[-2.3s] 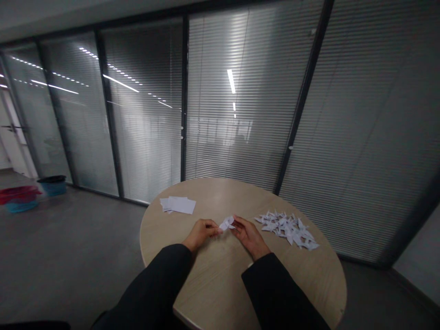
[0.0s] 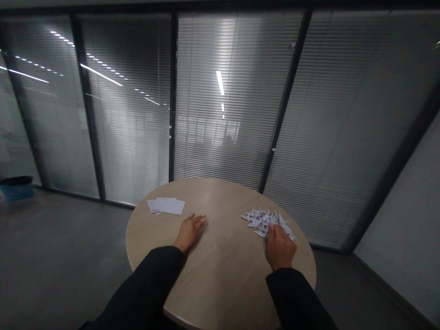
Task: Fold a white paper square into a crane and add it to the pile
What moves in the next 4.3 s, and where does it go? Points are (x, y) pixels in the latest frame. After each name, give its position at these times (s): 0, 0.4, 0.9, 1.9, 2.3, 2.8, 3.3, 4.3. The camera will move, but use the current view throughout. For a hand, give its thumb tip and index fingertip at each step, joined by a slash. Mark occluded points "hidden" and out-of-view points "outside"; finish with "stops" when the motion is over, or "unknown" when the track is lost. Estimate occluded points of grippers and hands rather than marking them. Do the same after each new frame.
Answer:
left hand: (205, 220)/(207, 218) (212, 230)/(209, 216) (210, 230)/(206, 219) unknown
right hand: (270, 226)/(269, 229) (218, 232)/(217, 218) (211, 229)/(212, 220) (211, 230)/(212, 221) unknown

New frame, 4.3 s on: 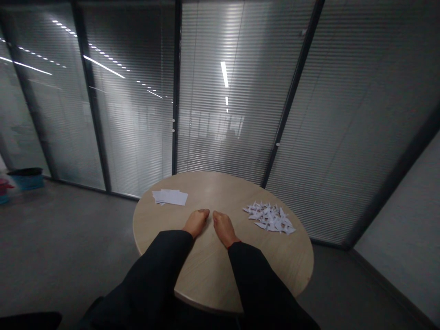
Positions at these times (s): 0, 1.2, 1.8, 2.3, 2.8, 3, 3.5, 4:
left hand: (203, 218)/(208, 220) (218, 223)/(228, 207) (219, 226)/(221, 217) (219, 226)/(222, 218) (219, 225)/(222, 217) (217, 221)/(222, 213) (209, 216)/(208, 204) unknown
right hand: (216, 217)/(212, 220) (225, 202)/(208, 200) (208, 209)/(208, 214) (208, 211)/(208, 215) (206, 210)/(207, 215) (205, 210)/(206, 217) (217, 214)/(217, 205) unknown

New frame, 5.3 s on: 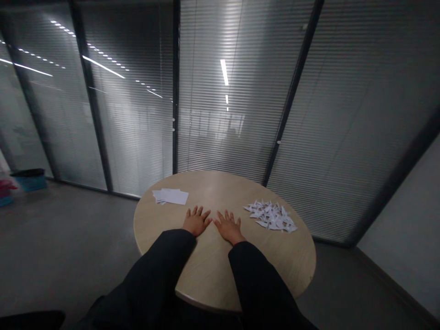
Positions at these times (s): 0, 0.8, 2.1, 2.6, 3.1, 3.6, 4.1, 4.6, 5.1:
white paper square with printed text: (175, 196) (175, 196) (175, 196) (175, 196) (176, 196) (175, 194) (209, 197) (220, 207) (213, 209)

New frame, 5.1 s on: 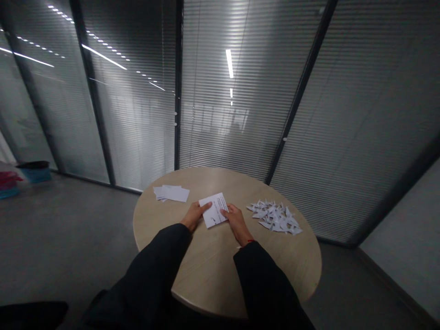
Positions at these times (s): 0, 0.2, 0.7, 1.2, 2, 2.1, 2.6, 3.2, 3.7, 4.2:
left hand: (213, 204)/(214, 205) (212, 202)/(213, 204) (214, 205)/(216, 206) (216, 213)/(218, 211) (209, 208)/(211, 207) (209, 208)/(211, 207) (209, 210)/(212, 208) (210, 210)/(212, 207) (213, 217)/(215, 216) (216, 218)/(218, 214)
right hand: (220, 210)/(220, 206) (219, 209)/(219, 206) (226, 204)/(228, 199) (224, 206)/(228, 198) (227, 217)/(219, 209) (226, 219)/(218, 213) (217, 221)/(217, 218) (216, 221)/(216, 217) (217, 214)/(221, 205) (219, 212)/(220, 208)

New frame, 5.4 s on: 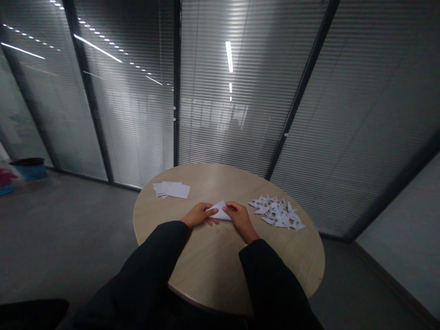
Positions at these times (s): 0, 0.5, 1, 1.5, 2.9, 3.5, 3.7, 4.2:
left hand: (220, 211)/(220, 215) (221, 212)/(218, 218) (220, 213)/(218, 218) (220, 213)/(219, 218) (217, 207)/(213, 206) (212, 198)/(212, 198) (217, 205)/(217, 199) (218, 205)/(216, 208)
right hand: (222, 207)/(222, 207) (222, 207)/(222, 207) (223, 207)/(222, 207) (223, 207)/(222, 207) (228, 202)/(228, 203) (232, 200)/(232, 201) (229, 200)/(229, 201) (225, 201)/(224, 202)

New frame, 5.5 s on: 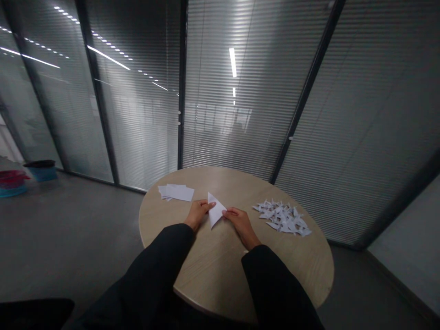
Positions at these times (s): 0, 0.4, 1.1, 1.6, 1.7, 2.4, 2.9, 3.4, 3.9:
white paper square with printed text: (216, 210) (216, 210) (219, 207) (221, 205) (221, 205) (223, 203) (225, 203) (227, 201) (226, 200)
left hand: (217, 203)/(216, 207) (218, 204)/(216, 208) (221, 208)/(220, 215) (221, 210)/(222, 216) (222, 211)/(222, 217) (223, 214)/(222, 219) (224, 215)/(220, 222) (224, 213)/(219, 221) (222, 211)/(219, 218)
right hand: (223, 211)/(223, 214) (225, 210)/(224, 212) (230, 208)/(227, 210) (231, 207)/(229, 209) (231, 207)/(229, 209) (233, 206)/(231, 209) (234, 205)/(232, 208) stops

